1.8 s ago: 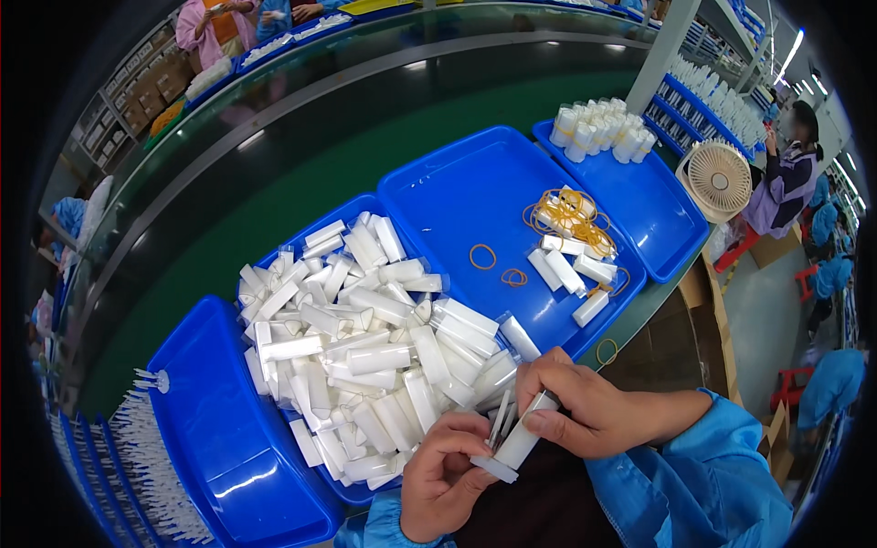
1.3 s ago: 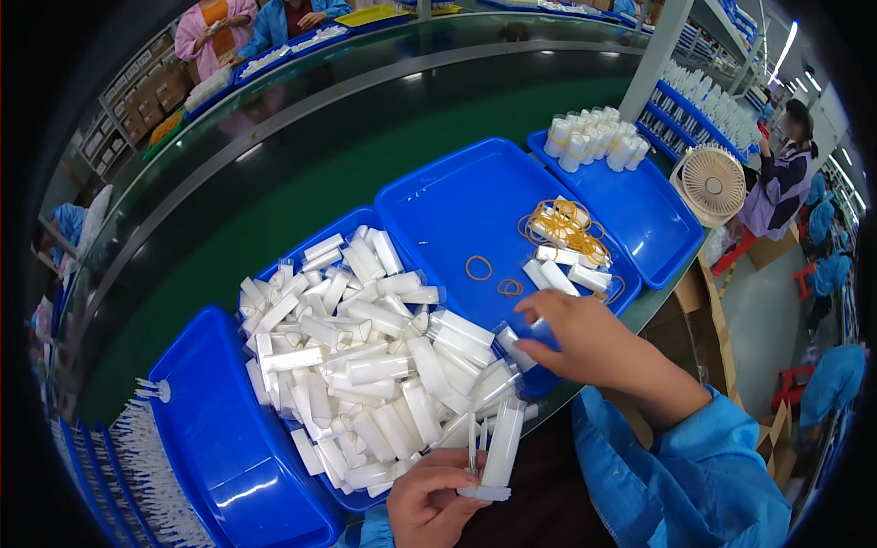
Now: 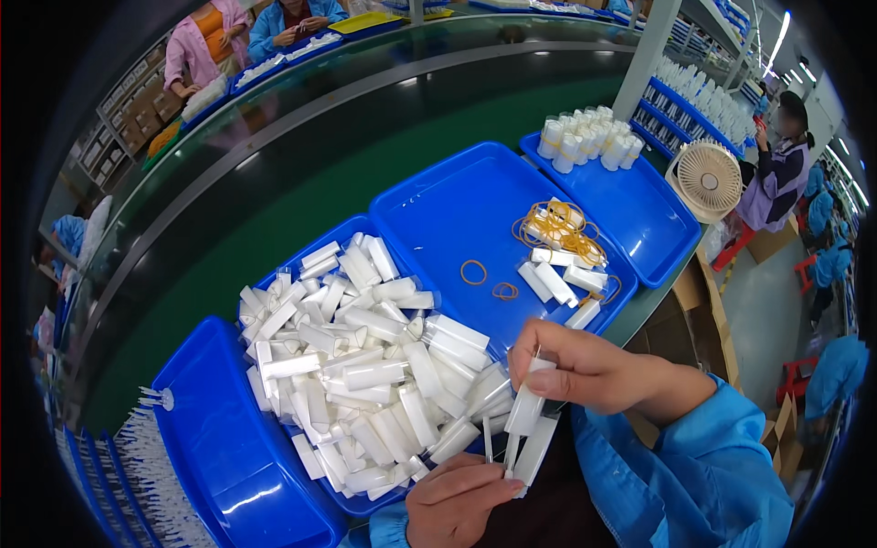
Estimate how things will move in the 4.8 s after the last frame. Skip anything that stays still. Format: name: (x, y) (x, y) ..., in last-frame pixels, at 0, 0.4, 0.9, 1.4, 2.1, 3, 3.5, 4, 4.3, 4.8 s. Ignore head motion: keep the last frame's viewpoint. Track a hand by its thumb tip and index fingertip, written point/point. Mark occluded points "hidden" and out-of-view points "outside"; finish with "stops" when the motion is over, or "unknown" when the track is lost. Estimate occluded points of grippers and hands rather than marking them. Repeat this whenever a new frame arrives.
white plastic pronged holder: (507, 482) (504, 496) (470, 488) (495, 483) (504, 510) (468, 528) (494, 546) (524, 479) (532, 457) (532, 461)
white tube in clear sleeve: (536, 449) (527, 469) (486, 443) (527, 443) (533, 483) (492, 482) (512, 494) (530, 433) (543, 414) (550, 417)
white tube in clear sleeve: (529, 397) (519, 463) (477, 441) (506, 434) (504, 470) hidden hidden hidden hidden hidden
white tube in clear sleeve: hidden hidden (463, 297) (505, 366) (535, 427) (459, 486) (483, 507) hidden hidden hidden
white tube in clear sleeve: hidden hidden hidden hidden hidden hidden hidden hidden (658, 344) (541, 325)
left hand: (495, 486)/(504, 485) (506, 499)/(487, 481) (475, 492)/(461, 483) (495, 487)/(494, 477) (502, 517)/(507, 515) (477, 524)/(441, 517) (503, 543)/(471, 543) (525, 477)/(521, 478) (537, 463)/(539, 457) (538, 472)/(540, 461)
right hand: (532, 381)/(521, 373) (521, 464)/(507, 451) (469, 315)/(441, 268) (494, 386)/(470, 329) (539, 433)/(528, 406) (559, 473)/(543, 455) (465, 399)/(451, 387) (593, 421)/(581, 399) (644, 352)/(635, 357) (526, 333)/(499, 276)

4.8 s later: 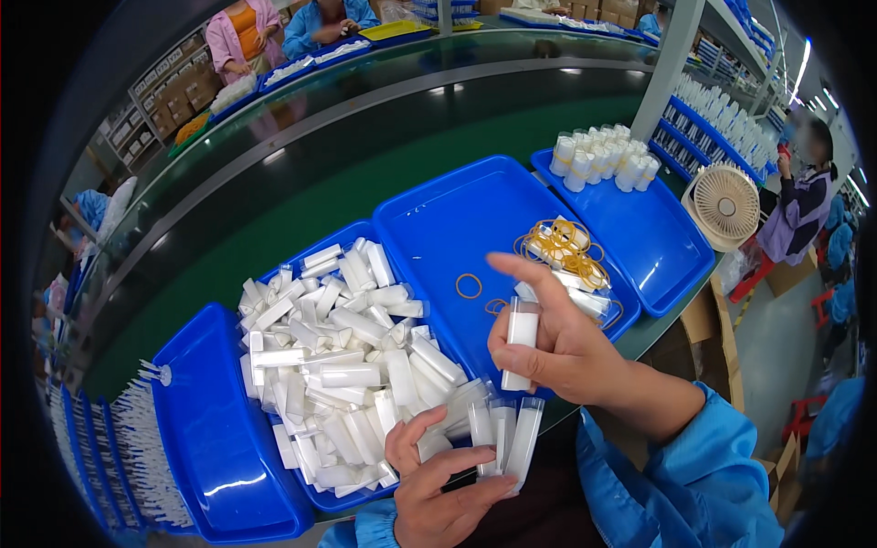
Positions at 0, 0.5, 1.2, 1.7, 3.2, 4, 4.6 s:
white plastic pronged holder: (500, 482) (497, 485) (506, 495) (500, 483) (402, 519) (374, 509) (463, 469)
white tube in clear sleeve: (525, 440) (525, 444) (538, 460) (527, 447) hidden hidden hidden
white tube in clear sleeve: (521, 344) (504, 384) (524, 418) (507, 445) hidden hidden hidden
orange rubber band: (469, 285) (469, 285) (469, 285) (469, 285) (475, 482) (463, 529) (468, 468)
left hand: (505, 494)/(507, 484) (500, 493)/(498, 484) (510, 503)/(513, 501) (507, 486)/(401, 453) (469, 537)/(441, 515) (436, 502)/(288, 436) (449, 541)/(374, 506)
right hand: (503, 350)/(484, 290) (490, 356)/(449, 333) (518, 412)/(483, 369) (496, 448)/(465, 401) (476, 457)/(462, 443) outside (511, 486)/(472, 450)

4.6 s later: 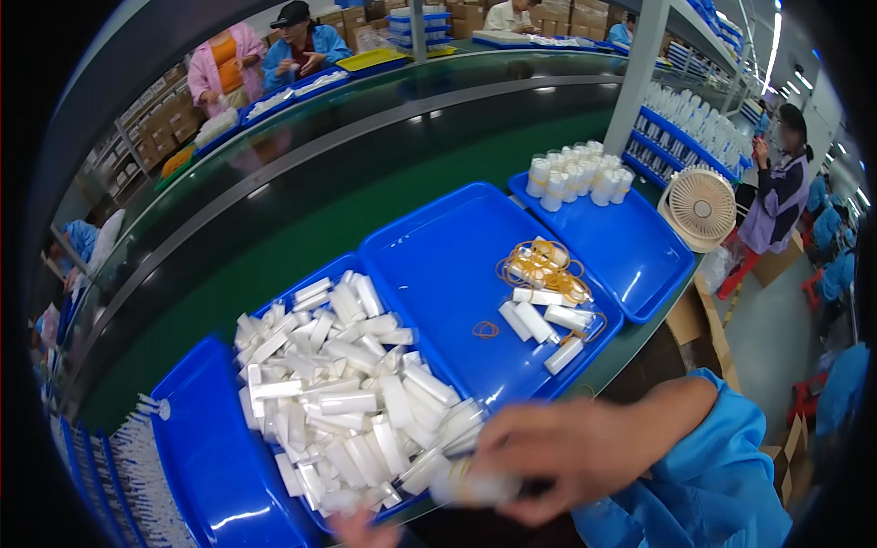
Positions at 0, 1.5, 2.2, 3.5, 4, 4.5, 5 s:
white plastic pronged holder: (159, 407) (152, 404) (476, 498) (459, 489) (460, 513) (466, 497) (473, 502)
white tube in clear sleeve: (534, 322) (503, 325) (491, 392) (487, 462) (496, 474) (502, 465) (515, 484)
white tube in clear sleeve: hidden hidden hidden (504, 341) (509, 342) (494, 398) (508, 429)
left hand: outside/(378, 524) (149, 411)/(147, 405) (487, 507)/(486, 504) (480, 496)/(463, 478) (482, 514)/(466, 502) (480, 502)/(475, 492) (485, 514)/(484, 507)
right hand: (507, 496)/(466, 464) (516, 336)/(499, 301) (484, 360)/(483, 370) (483, 443)/(481, 441) (531, 347)/(519, 327) (513, 397)/(490, 384) (526, 433)/(496, 426)

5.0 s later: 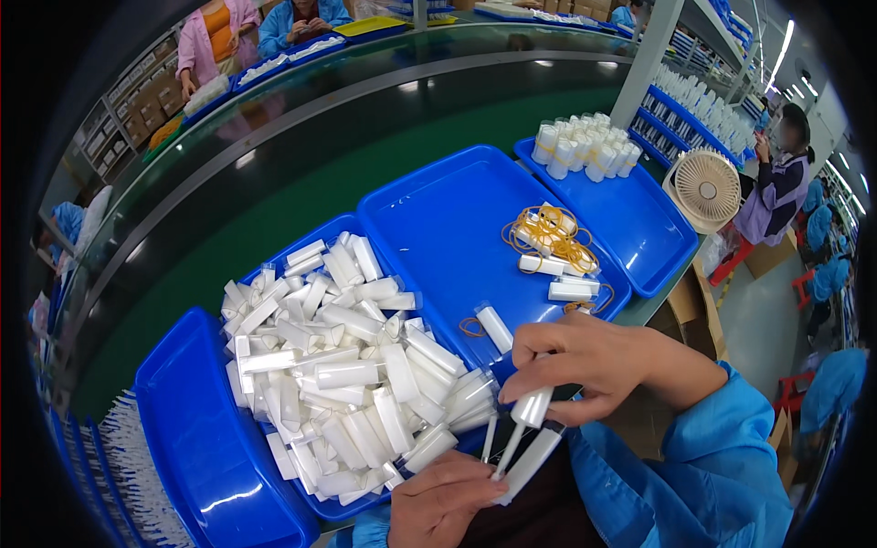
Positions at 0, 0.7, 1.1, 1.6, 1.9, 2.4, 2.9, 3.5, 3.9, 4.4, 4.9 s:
white plastic pronged holder: (495, 484) (498, 483) (490, 483) (471, 494) (464, 482) (465, 479) (476, 480) (468, 491) (492, 482) (496, 479) (515, 482)
white tube in clear sleeve: (530, 462) (526, 468) (516, 462) (489, 447) (490, 439) (494, 456) (512, 451) (502, 445) (512, 437) (519, 439) (535, 454)
white tube in clear sleeve: (533, 401) (529, 424) (506, 457) (481, 446) hidden hidden hidden (486, 442) (478, 436) (486, 433) (506, 441)
white tube in clear sleeve: (495, 329) (495, 329) (495, 329) (495, 329) (501, 306) (500, 308) (500, 308) (500, 306) (509, 317) (515, 369) (543, 398)
left hand: (498, 495)/(498, 487) (489, 504)/(506, 500) (499, 485)/(478, 466) (484, 494)/(475, 485) (479, 492)/(461, 473) (475, 489)/(461, 463) (492, 491)/(469, 459) (488, 497)/(458, 478) (494, 484)/(482, 478) (495, 480)/(493, 475) (513, 484)/(515, 482)
right hand: (543, 407)/(514, 398) (539, 435)/(522, 436) (517, 469)/(501, 465) (510, 339)/(507, 305) (503, 327)/(488, 296) (500, 453)/(490, 445) (506, 457)/(499, 452) (498, 316)/(491, 285) (500, 323)/(470, 260) (516, 368)/(483, 334) (542, 373)/(530, 379)

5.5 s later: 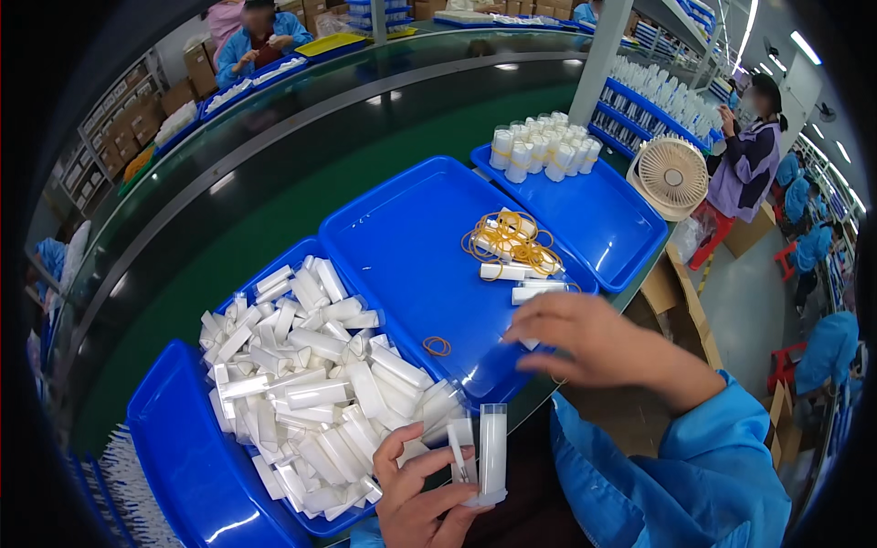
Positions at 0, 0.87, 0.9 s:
white tube in clear sleeve: (532, 340) (489, 372) (488, 373)
right hand: (529, 364)/(514, 336) (484, 364)/(443, 344) (482, 364)/(441, 345)

